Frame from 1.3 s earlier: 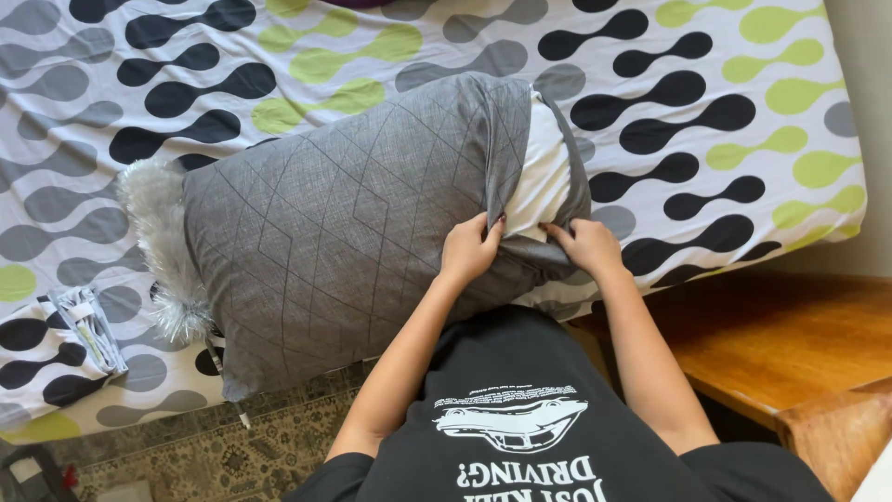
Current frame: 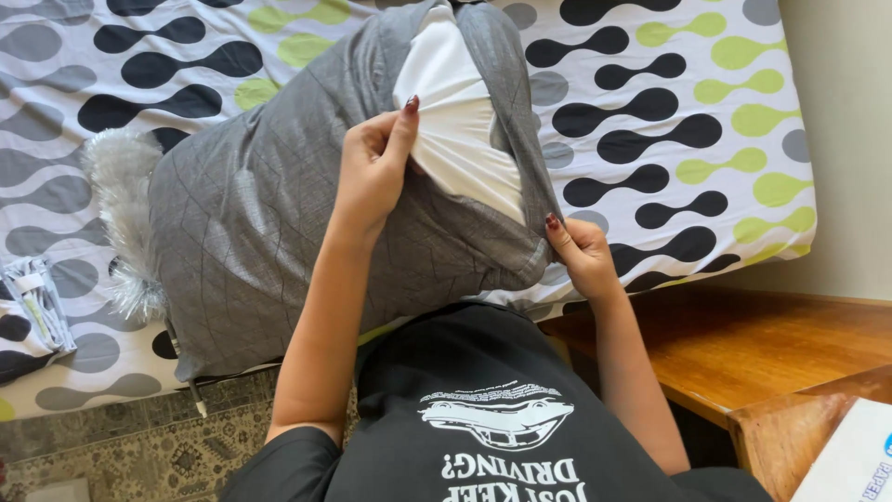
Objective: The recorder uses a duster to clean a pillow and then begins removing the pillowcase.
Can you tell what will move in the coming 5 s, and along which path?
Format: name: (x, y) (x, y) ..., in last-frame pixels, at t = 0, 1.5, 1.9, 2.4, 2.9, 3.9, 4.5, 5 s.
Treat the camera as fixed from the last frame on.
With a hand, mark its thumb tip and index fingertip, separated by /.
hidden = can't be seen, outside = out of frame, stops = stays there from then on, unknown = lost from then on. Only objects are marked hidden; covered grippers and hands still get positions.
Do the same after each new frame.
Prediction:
gray diamond-pattern pillowcase: (300, 230) (392, 227) (363, 221) (361, 220) (358, 239) (338, 264) (334, 204) (309, 200)
white pillow: (453, 119) (564, 207) (530, 208) (538, 185) (536, 214) (535, 196) (491, 106) (485, 103)
left hand: (411, 106)/(433, 144) (562, 241)/(537, 259) (530, 313)/(496, 326) (523, 261)/(505, 273) (488, 231)/(498, 244) (322, 147)/(334, 132) (376, 228)/(357, 204) (484, 239)/(481, 259)
right hand: (553, 225)/(555, 256) (587, 139)/(605, 159) (552, 115)/(568, 102) (578, 153)/(573, 150) (557, 133)/(553, 142) (677, 92)/(659, 98) (544, 211)/(555, 194) (503, 231)/(519, 216)

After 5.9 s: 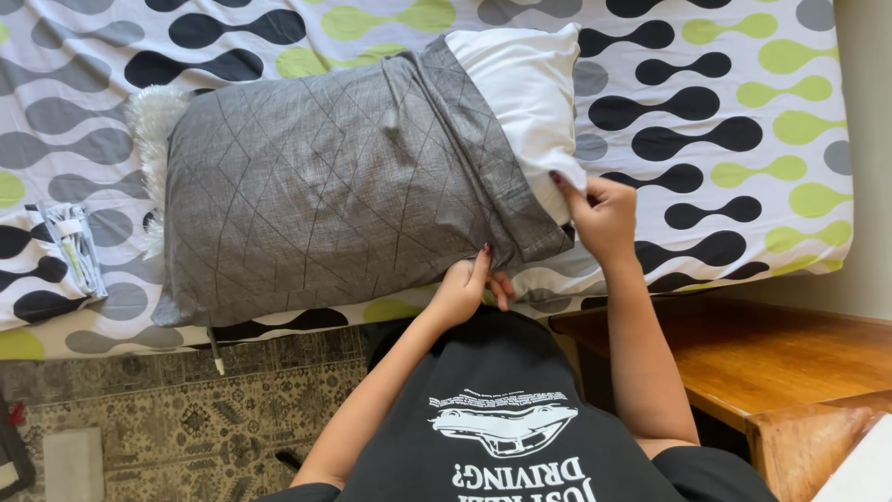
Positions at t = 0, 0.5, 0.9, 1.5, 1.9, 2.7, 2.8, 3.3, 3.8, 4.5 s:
gray diamond-pattern pillowcase: (348, 188) (344, 200) (332, 197) (335, 195) (317, 198) (327, 191) (326, 194) (300, 200) (291, 214) (326, 188)
white pillow: (527, 112) (542, 168) (532, 177) (529, 176) (515, 166) (515, 183) (519, 164) (505, 182) (516, 183) (509, 151)
left hand: (489, 251)/(504, 296) (431, 286)/(436, 316) (425, 246)/(405, 267) (415, 182)/(407, 208) (318, 239)/(315, 265) (433, 88)/(398, 96) (422, 97)/(408, 115) (366, 123)/(365, 154) (269, 188)/(256, 213) (279, 218)/(280, 232)
right hand: (554, 180)/(558, 189) (596, 170)/(605, 196) (584, 241)/(592, 227) (555, 143)/(556, 171) (620, 105)/(606, 135) (496, 85)/(494, 82) (478, 107)/(474, 99) (461, 100)/(478, 107) (541, 155)/(558, 140) (556, 220)/(598, 198)

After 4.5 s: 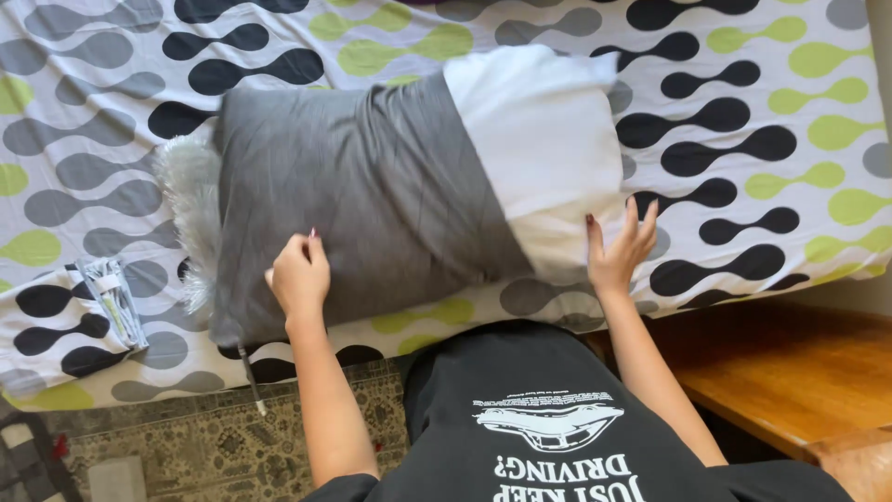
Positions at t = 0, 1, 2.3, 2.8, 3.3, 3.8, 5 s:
gray diamond-pattern pillowcase: (355, 202) (390, 186) (397, 176) (359, 255) (376, 213) (382, 234) (433, 261)
white pillow: (537, 153) (577, 154) (593, 130) (632, 145) (582, 152) (558, 183) (625, 115)
left hand: (313, 235)/(314, 248) (333, 282)/(362, 311) (261, 255)/(281, 274) outside/(39, 293) (159, 212)/(185, 242) (313, 303)/(309, 342) (474, 350)/(473, 378)
right hand: (588, 222)/(632, 197) (615, 238)/(593, 263) (622, 216)/(610, 253) (726, 195)/(709, 237) (646, 195)/(630, 231) (580, 294)/(584, 302) (675, 127)/(652, 152)

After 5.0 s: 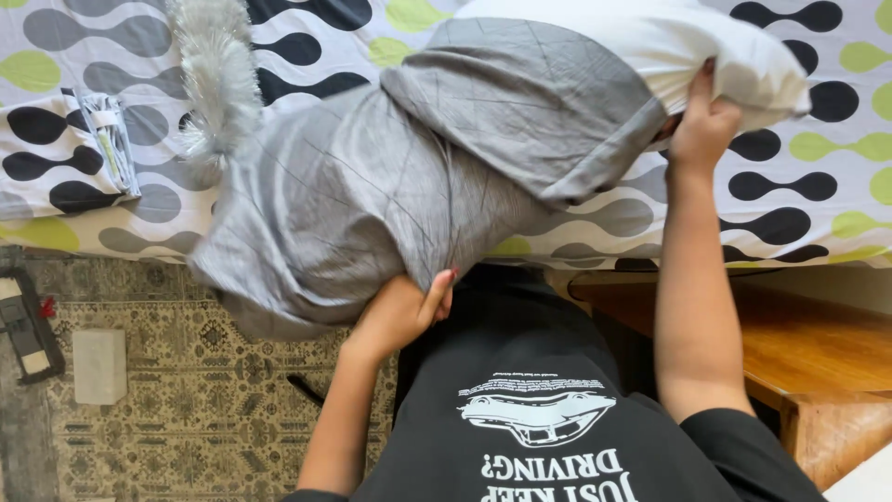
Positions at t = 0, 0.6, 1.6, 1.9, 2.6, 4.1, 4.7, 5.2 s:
gray diamond-pattern pillowcase: (418, 174) (400, 153) (404, 225) (393, 220) (327, 117) (327, 186) (327, 244) (334, 167)
white pillow: (655, 49) (658, 65) (576, 139) (567, 148) (598, 76) (671, 173) (599, 174) (618, 124)
left hand: (447, 275)/(442, 306) (305, 255)/(307, 285) (346, 125)/(347, 126) (330, 118)/(331, 125) (291, 145)/(302, 130) (534, 65)/(472, 104) (338, 145)/(329, 166) (318, 187)/(248, 172)
right hand: (708, 67)/(676, 97) (771, 54)/(731, 101) (652, 53)/(679, 63) (641, 110)/(639, 126) (706, 152)/(723, 126) (541, 166)/(547, 163) (564, 187)/(563, 189) (561, 57)/(554, 64)

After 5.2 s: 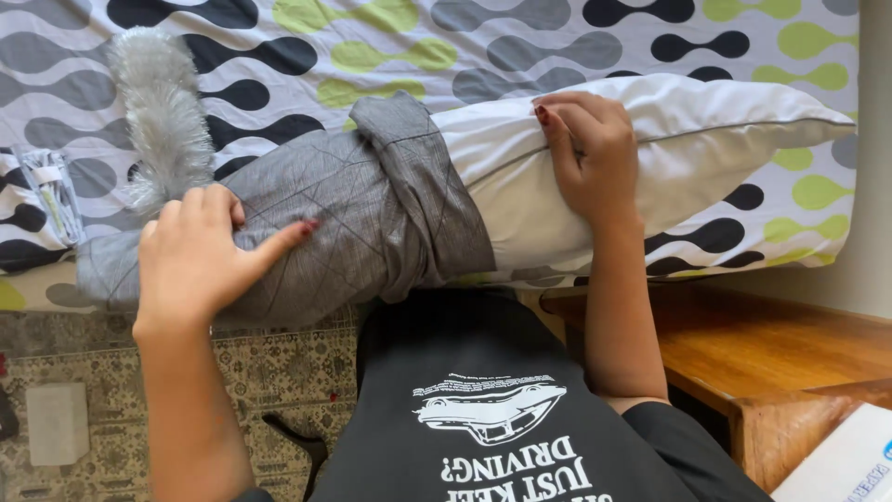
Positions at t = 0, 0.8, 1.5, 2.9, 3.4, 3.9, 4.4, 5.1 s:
gray diamond-pattern pillowcase: (321, 216) (360, 248) (327, 193) (318, 116) (259, 186) (235, 220) (261, 220) (257, 231)
white pillow: (606, 174) (650, 132) (580, 150) (569, 78) (583, 96) (530, 148) (476, 188) (482, 178)
left hand: (305, 239)/(230, 226) (265, 284)/(235, 290) (99, 232)/(122, 242) (172, 222)/(232, 264) outside (23, 267)/(37, 304) (196, 122)/(171, 157) (125, 171)/(166, 159)
right hand: (548, 110)/(541, 116) (584, 76)/(593, 89) (557, 39)/(574, 58) (585, 156)/(560, 183) (650, 181)/(632, 189) (578, 240)/(556, 260) (566, 181)/(547, 197) (456, 99)/(461, 97)

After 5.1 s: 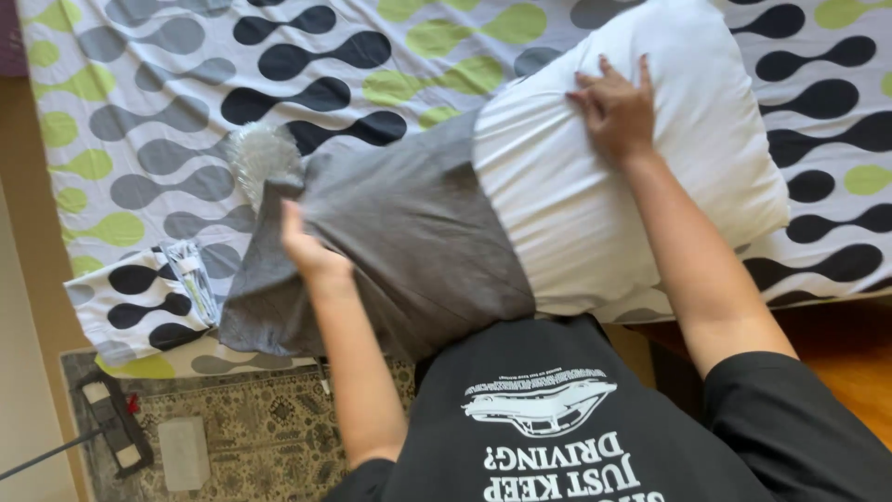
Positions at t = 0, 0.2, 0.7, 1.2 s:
gray diamond-pattern pillowcase: (390, 244) (387, 227) (303, 297) (318, 271)
white pillow: (613, 167) (614, 177) (612, 147) (605, 148)
left hand: (285, 200)/(311, 187) (225, 209)/(248, 179) (143, 382)/(170, 360) (282, 274)/(236, 256)
right hand: (575, 91)/(579, 88) (682, 65)/(668, 68) (724, 67)/(715, 63) (485, 282)/(483, 268)

